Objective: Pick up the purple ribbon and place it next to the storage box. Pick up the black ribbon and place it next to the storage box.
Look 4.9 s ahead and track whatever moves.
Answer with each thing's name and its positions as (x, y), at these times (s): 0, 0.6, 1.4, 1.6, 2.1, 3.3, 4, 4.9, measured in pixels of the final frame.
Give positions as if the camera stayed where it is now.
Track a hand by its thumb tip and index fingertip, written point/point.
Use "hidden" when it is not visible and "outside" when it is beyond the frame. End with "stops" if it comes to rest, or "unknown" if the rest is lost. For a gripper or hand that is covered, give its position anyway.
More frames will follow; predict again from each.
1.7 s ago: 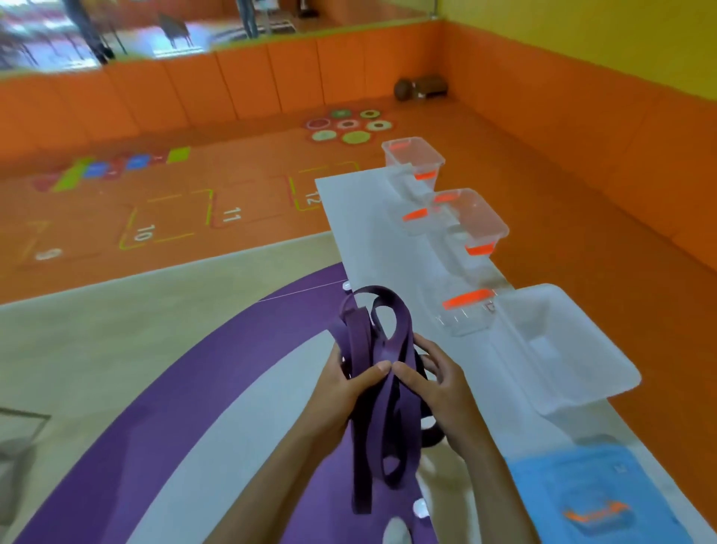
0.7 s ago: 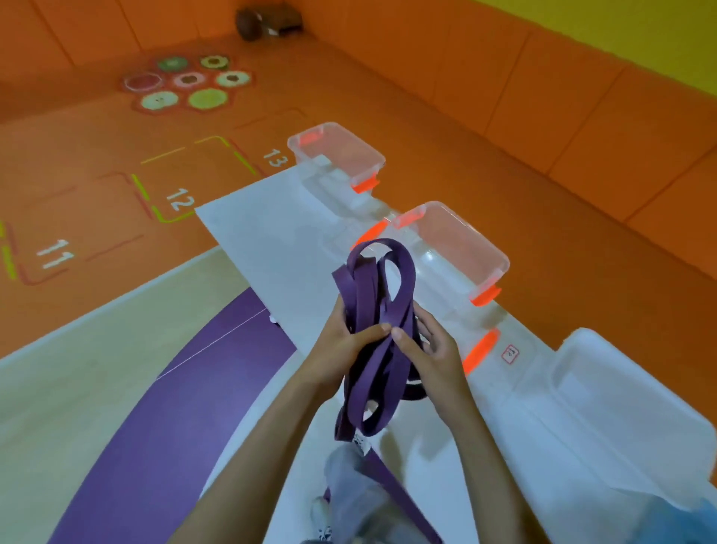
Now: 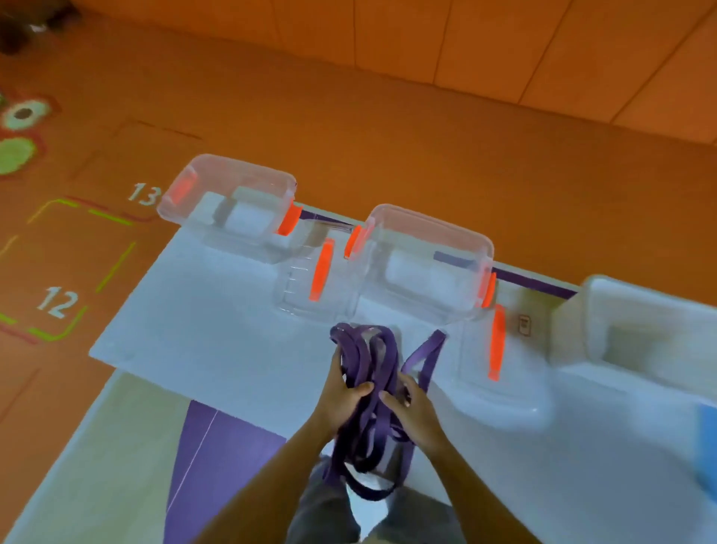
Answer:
purple ribbon: (372, 398) (379, 397) (379, 384) stops
left hand: (372, 388)/(352, 345) (358, 391)/(344, 346) (363, 431)/(341, 373) (426, 484)/(421, 431) outside outside outside outside
right hand: (379, 394)/(387, 378) (393, 409)/(422, 396) (469, 489)/(481, 462) outside/(555, 536) outside outside outside outside

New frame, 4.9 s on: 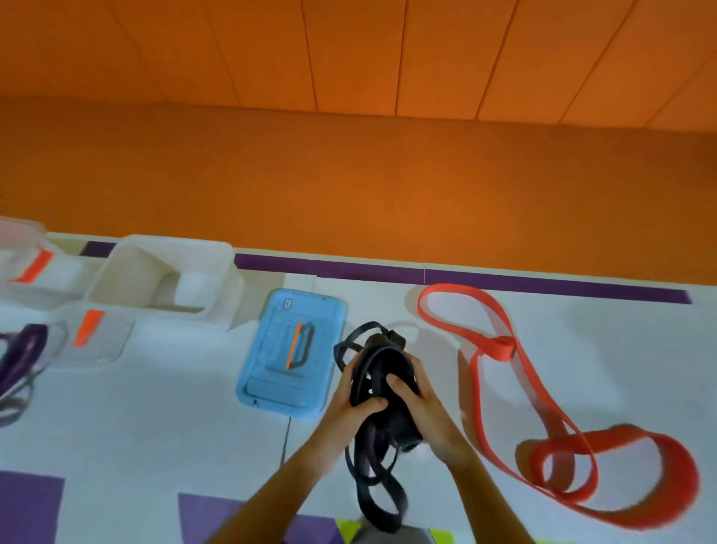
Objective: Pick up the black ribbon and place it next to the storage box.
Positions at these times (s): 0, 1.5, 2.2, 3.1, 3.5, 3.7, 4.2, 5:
black ribbon: (381, 404) outside outside outside outside outside outside hidden
left hand: (385, 403)/(374, 357) outside outside outside outside outside outside outside
right hand: (387, 377)/(389, 355) outside outside outside outside outside outside outside

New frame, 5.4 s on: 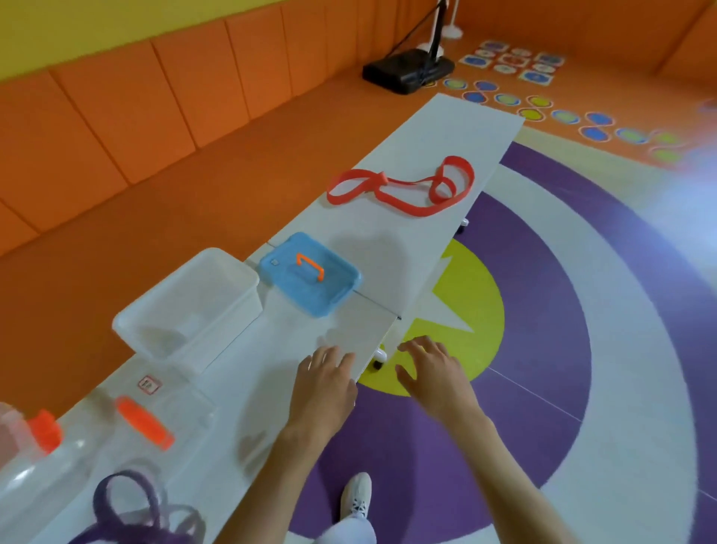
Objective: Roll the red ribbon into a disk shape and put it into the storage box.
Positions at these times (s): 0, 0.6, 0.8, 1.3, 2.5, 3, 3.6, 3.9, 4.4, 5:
red ribbon: (403, 187) (403, 187) (403, 187) (403, 187) (420, 192) (419, 173) (400, 203) (358, 247) (279, 340) (289, 385)
left hand: (349, 376)/(352, 357) (419, 237)/(418, 227) (422, 211)/(419, 202) (389, 179)/(383, 166) (426, 189)/(424, 187) (441, 158)/(431, 161) (436, 185)/(421, 184) (403, 239)/(389, 238) (289, 340)/(273, 338) (252, 400)/(226, 396)
right hand: (397, 366)/(400, 347) (461, 236)/(460, 229) (464, 207)/(460, 200) (453, 196)/(442, 175) (435, 170)/(421, 166) (435, 146)/(420, 138) (423, 169)/(409, 152) (386, 217)/(372, 194) (286, 305)/(266, 290) (291, 367)/(270, 340)

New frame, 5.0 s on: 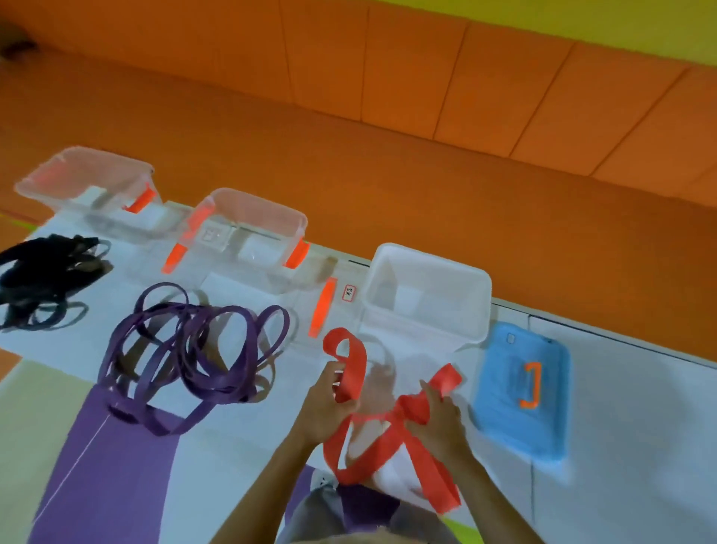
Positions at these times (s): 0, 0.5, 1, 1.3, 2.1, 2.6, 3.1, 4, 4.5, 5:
red ribbon: (387, 421) (384, 416) (386, 401) (374, 389) (363, 403) (365, 396) (359, 395) (359, 395) (367, 375) (363, 385)
left hand: (356, 402)/(352, 375) (358, 369)/(359, 352) (368, 362)/(361, 330) (351, 349)/(363, 312) (371, 346)/(356, 304) (363, 317)/(354, 295) (370, 325)/(357, 293) (366, 328)/(355, 312) (364, 305)/(363, 279) (371, 321)/(358, 305)
right hand: (403, 423)/(422, 383) (429, 425)/(439, 398) (398, 312)/(407, 297) (392, 289)/(383, 299) (377, 314)/(384, 302) (393, 308)/(385, 307) (374, 302)/(375, 303) (372, 307)/(373, 304) (390, 301)/(373, 293) (394, 301)/(381, 284)

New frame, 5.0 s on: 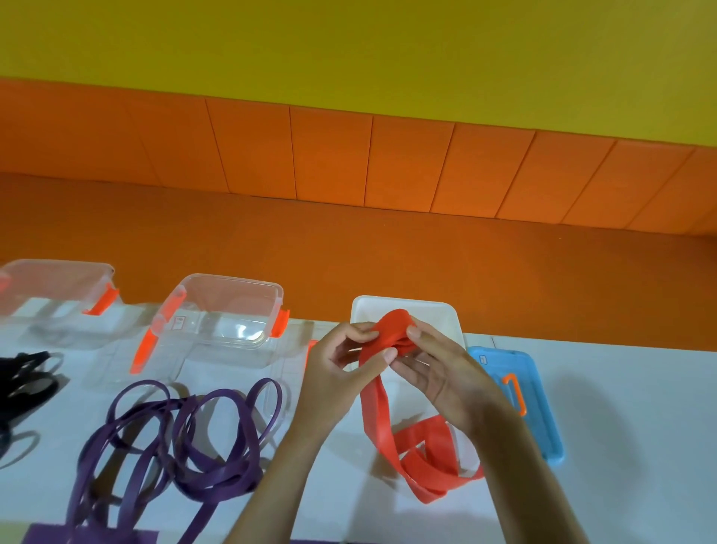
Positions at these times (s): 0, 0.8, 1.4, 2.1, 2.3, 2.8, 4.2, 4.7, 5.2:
red ribbon: (400, 404) (382, 412) (404, 370) (438, 286) (433, 274) (414, 311) (412, 281) (421, 248) (465, 163)
left hand: (391, 349)/(377, 338) (373, 358)/(358, 351) (396, 305)/(385, 263) (444, 238)/(447, 215) (441, 236)/(446, 195) (428, 287)/(412, 255) (413, 255)/(396, 217) (421, 234)/(410, 192) (459, 138)/(431, 123)
right hand: (406, 327)/(388, 319) (387, 339)/(382, 325) (428, 285)/(405, 270) (477, 240)/(461, 226) (464, 241)/(451, 226) (454, 267)/(443, 258) (424, 277)/(418, 255) (441, 220)/(425, 220) (487, 131)/(484, 120)

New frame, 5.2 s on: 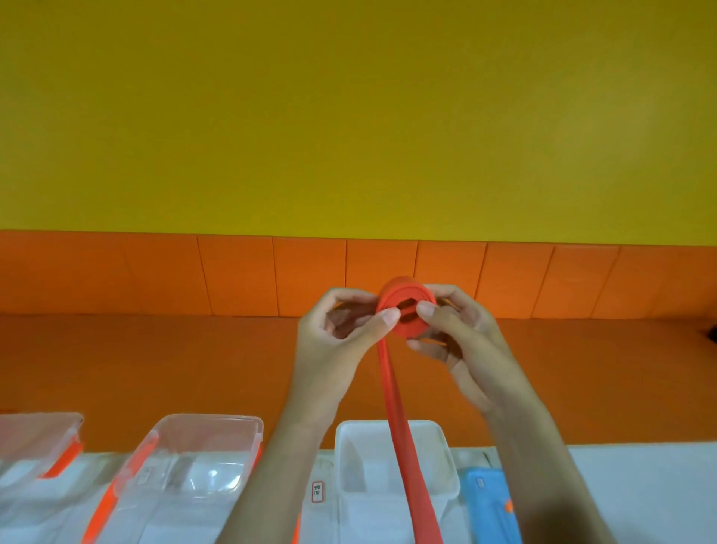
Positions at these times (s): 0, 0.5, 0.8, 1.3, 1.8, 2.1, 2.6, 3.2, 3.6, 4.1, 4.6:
red ribbon: (403, 325) (395, 312) (389, 336) (377, 383) (372, 394) (379, 373) (373, 381) (370, 404) (372, 403) (372, 404) (379, 364)
left hand: (394, 312)/(375, 297) (383, 295)/(380, 270) (383, 326)/(370, 306) (384, 371)/(376, 346) (374, 375)/(370, 369) (372, 379)/(367, 361) (366, 375)/(355, 349) (372, 400)/(360, 377) (371, 397)/(361, 373) (375, 389)/(366, 371) (373, 358)/(366, 337)
right hand: (415, 304)/(413, 292) (406, 307)/(404, 294) (412, 320)/(402, 308) (388, 368)/(384, 352) (385, 383)/(377, 369) (397, 360)/(383, 353) (379, 385)/(379, 370) (377, 391)/(371, 375) (382, 370)/(370, 364) (379, 373)/(377, 380) (396, 342)/(383, 341)

